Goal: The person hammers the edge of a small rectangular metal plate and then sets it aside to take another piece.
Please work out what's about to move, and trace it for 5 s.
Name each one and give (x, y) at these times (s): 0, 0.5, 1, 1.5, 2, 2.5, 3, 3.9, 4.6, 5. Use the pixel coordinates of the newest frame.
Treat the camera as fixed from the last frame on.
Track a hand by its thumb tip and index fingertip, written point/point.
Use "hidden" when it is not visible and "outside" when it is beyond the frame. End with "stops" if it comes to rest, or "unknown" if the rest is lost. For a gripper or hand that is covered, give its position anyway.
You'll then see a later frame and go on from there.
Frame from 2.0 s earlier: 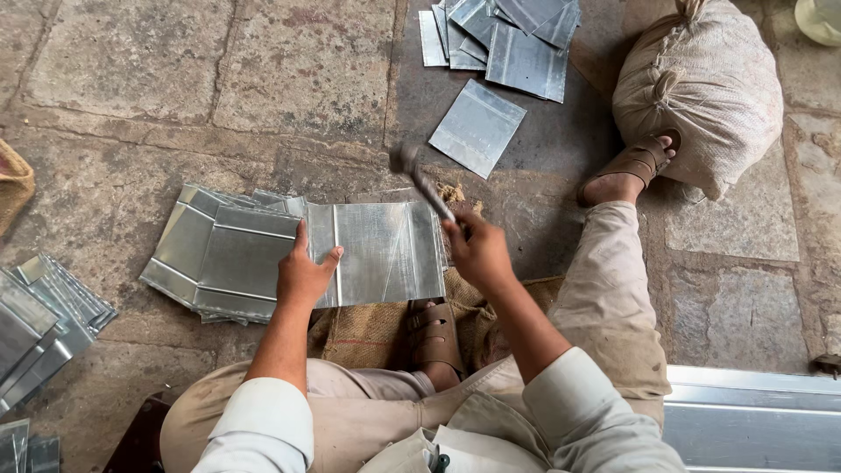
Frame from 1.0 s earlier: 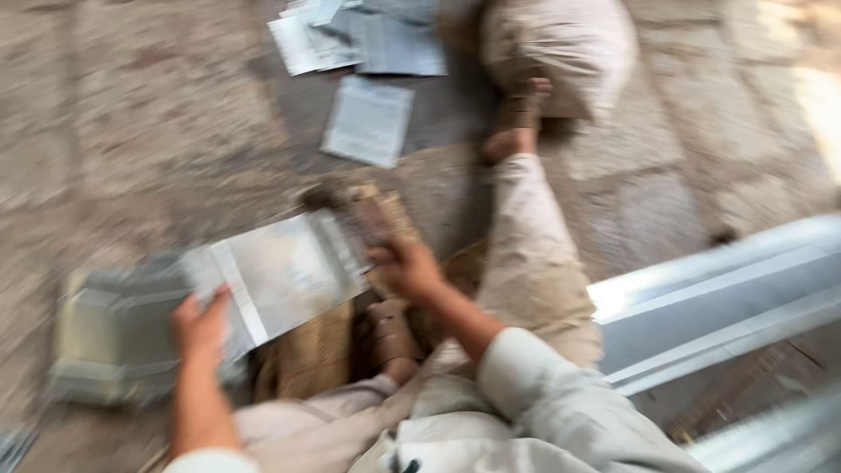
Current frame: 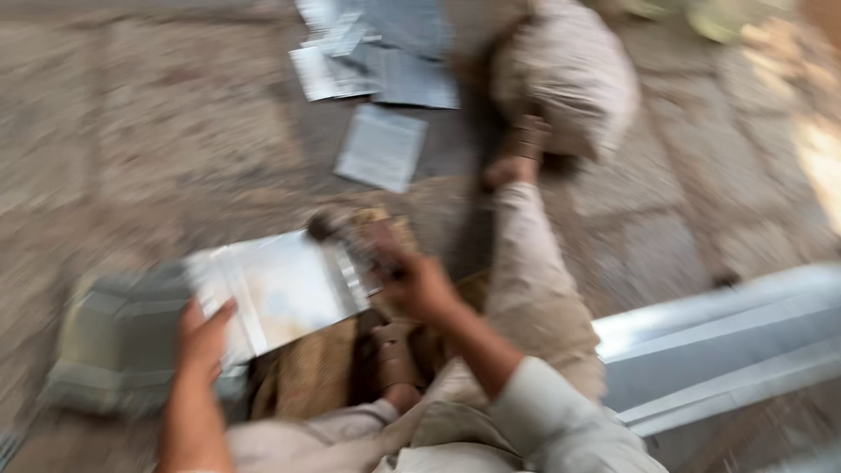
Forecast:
rectangular metal plate: (279, 292) (274, 287) (276, 288) (274, 284) (275, 285) (270, 281) (269, 286) stops
dark-handled hammer: (357, 254) (366, 247) (402, 193) (394, 174) (369, 192) (368, 205) (362, 242) (407, 171) (417, 199) (368, 218)
left hand: (232, 305)/(221, 291) (230, 305)/(215, 286) (228, 303)/(220, 288) (225, 301)/(220, 286) (223, 299)/(220, 286) (220, 298)/(219, 285) (217, 299)/(216, 286) (213, 295)/(215, 284) stops
right hand: (386, 287)/(377, 244) (368, 261)/(363, 241) (398, 220)/(396, 207) (399, 216)/(403, 187) (383, 225)/(386, 194) (381, 236)/(383, 214) (371, 260)/(370, 244) (417, 217)/(406, 201) (418, 240)/(405, 233) (387, 247)/(386, 233)

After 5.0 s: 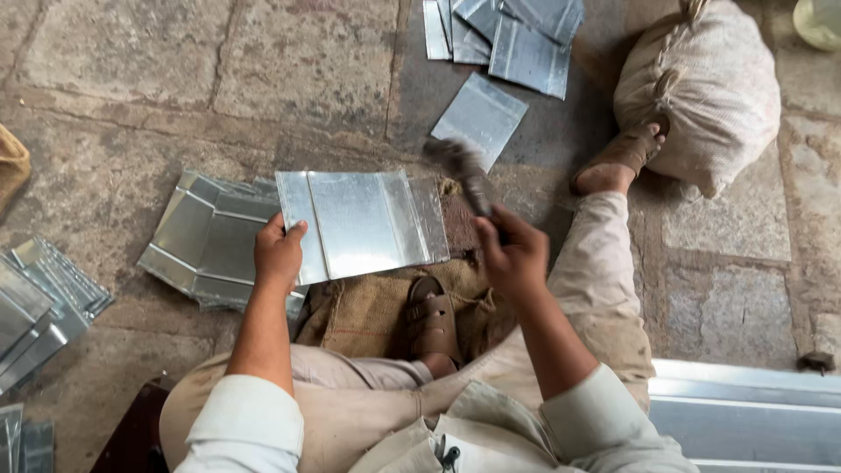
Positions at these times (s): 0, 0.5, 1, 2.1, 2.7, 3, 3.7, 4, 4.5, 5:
rectangular metal plate: (351, 225) (349, 220) (350, 225) (342, 221) (361, 227) (362, 202) (391, 218) (392, 218) (385, 217) (370, 210)
dark-handled hammer: (473, 191) (476, 207) (446, 250) (466, 251) (484, 254) (484, 248) (494, 245) (496, 241) (500, 223) (489, 217)
left hand: (304, 221)/(307, 212) (298, 221)/(301, 212) (298, 220)/(302, 210) (289, 222)/(295, 216) (334, 259)/(328, 265) (330, 230)/(324, 223) (331, 248)/(294, 217) (363, 244)/(324, 226) (358, 230)/(309, 227) (343, 218)/(291, 225)
right hand: (483, 225)/(485, 211) (473, 232)/(476, 231) (454, 261)/(460, 253) (470, 271)/(474, 273) (482, 257)/(475, 266) (480, 256)/(477, 267) (483, 247)/(482, 256) (483, 243)/(480, 251) (483, 221)/(478, 230) (485, 231)/(496, 226)

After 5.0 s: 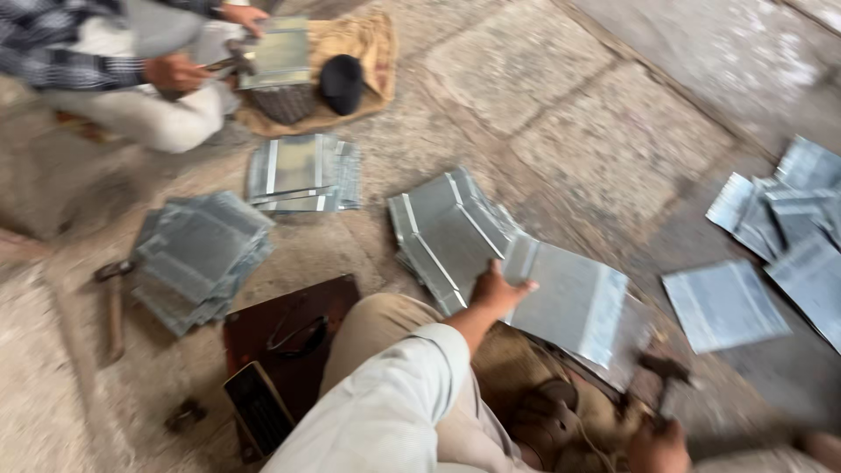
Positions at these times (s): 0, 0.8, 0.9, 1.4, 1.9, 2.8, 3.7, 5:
dark-handled hammer: (661, 398) outside (601, 387) outside outside (616, 392) (740, 384) outside
right hand: (647, 406)/(660, 412) (695, 466)/(690, 453) (592, 418)/(599, 416) outside outside (601, 410)/(607, 408) (698, 410)/(677, 405) outside

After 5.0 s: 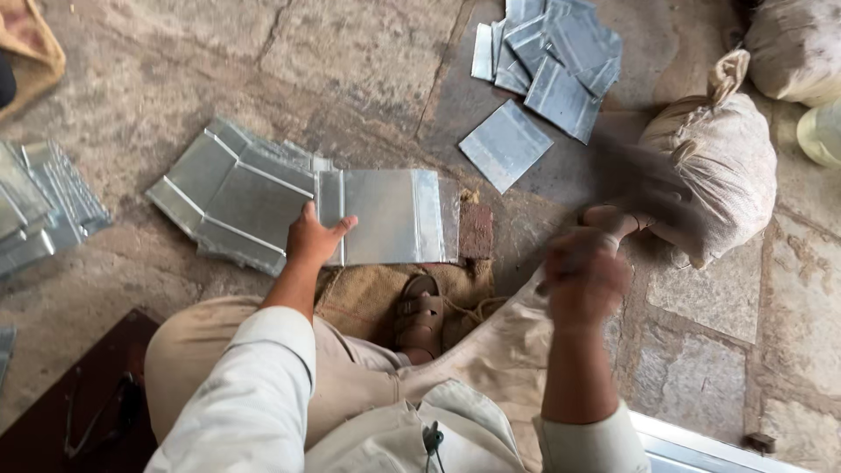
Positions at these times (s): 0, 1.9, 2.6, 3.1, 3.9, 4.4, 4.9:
dark-handled hammer: (620, 217) (588, 199) (678, 222) (509, 195) (659, 231) (502, 197) (442, 235)
right hand: (597, 255)/(568, 269) (573, 237)/(551, 244) (614, 249)/(577, 237) (503, 245)/(499, 261) (601, 265)/(564, 260) (499, 242)/(491, 259) (457, 250)/(456, 266)

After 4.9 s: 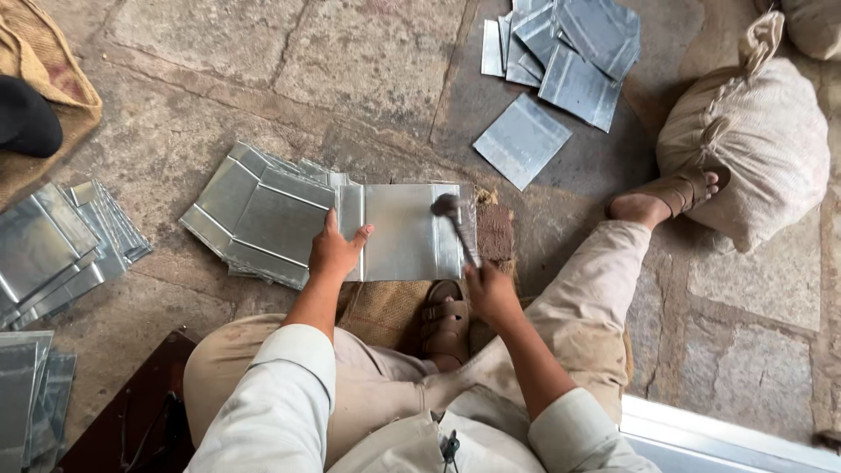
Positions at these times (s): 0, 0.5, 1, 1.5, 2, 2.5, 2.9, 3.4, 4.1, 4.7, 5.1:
rectangular metal plate: (399, 233) (399, 231) (401, 233) (399, 235) (399, 233) (411, 237) (420, 235) (421, 236) (422, 237) (418, 234) (389, 250)
dark-handled hammer: (461, 236) (602, 267) (655, 227) (535, 184) (488, 209) (552, 244) (493, 229) (488, 236) (486, 242) (483, 239) (470, 243)
left hand: (373, 227)/(330, 208) (372, 227)/(330, 207) (371, 229)/(330, 207) (370, 229)/(328, 208) (370, 229)/(329, 207) (383, 233)/(337, 203) (392, 227)/(344, 198) (390, 232)/(344, 205) (390, 233)/(343, 204) (385, 233)/(339, 204) (359, 243)/(317, 219)
right hand: (477, 251)/(478, 266) (536, 258)/(520, 257) (568, 247)/(553, 237) (515, 231)/(511, 234) (485, 257)/(488, 263) (521, 252)/(527, 250) (491, 247)/(502, 236) (486, 251)/(496, 240) (472, 240)/(481, 238) (468, 241)/(473, 243) (477, 260)/(482, 248)

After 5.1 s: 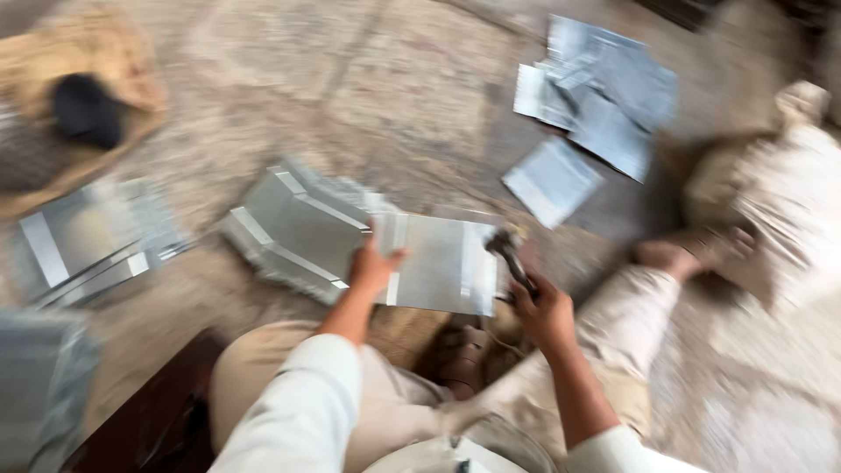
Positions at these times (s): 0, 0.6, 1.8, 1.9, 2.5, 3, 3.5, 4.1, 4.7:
rectangular metal plate: (435, 263) (444, 258) (446, 259) (451, 259) (463, 260) stops
dark-handled hammer: (516, 268) (511, 245) (537, 225) (553, 219) (534, 254) stops
left hand: (409, 252)/(373, 223) (420, 243)/(387, 206) (418, 242)/(389, 208) (420, 244)/(390, 210) (429, 249)/(393, 212) stops
right hand: (521, 286)/(527, 275) (519, 251)/(518, 245) (536, 250)/(537, 254) (548, 241)/(554, 238) (533, 268)/(537, 270) (529, 271)/(535, 273) (526, 270)/(532, 276) (526, 274)/(529, 280) (528, 278)/(533, 275)

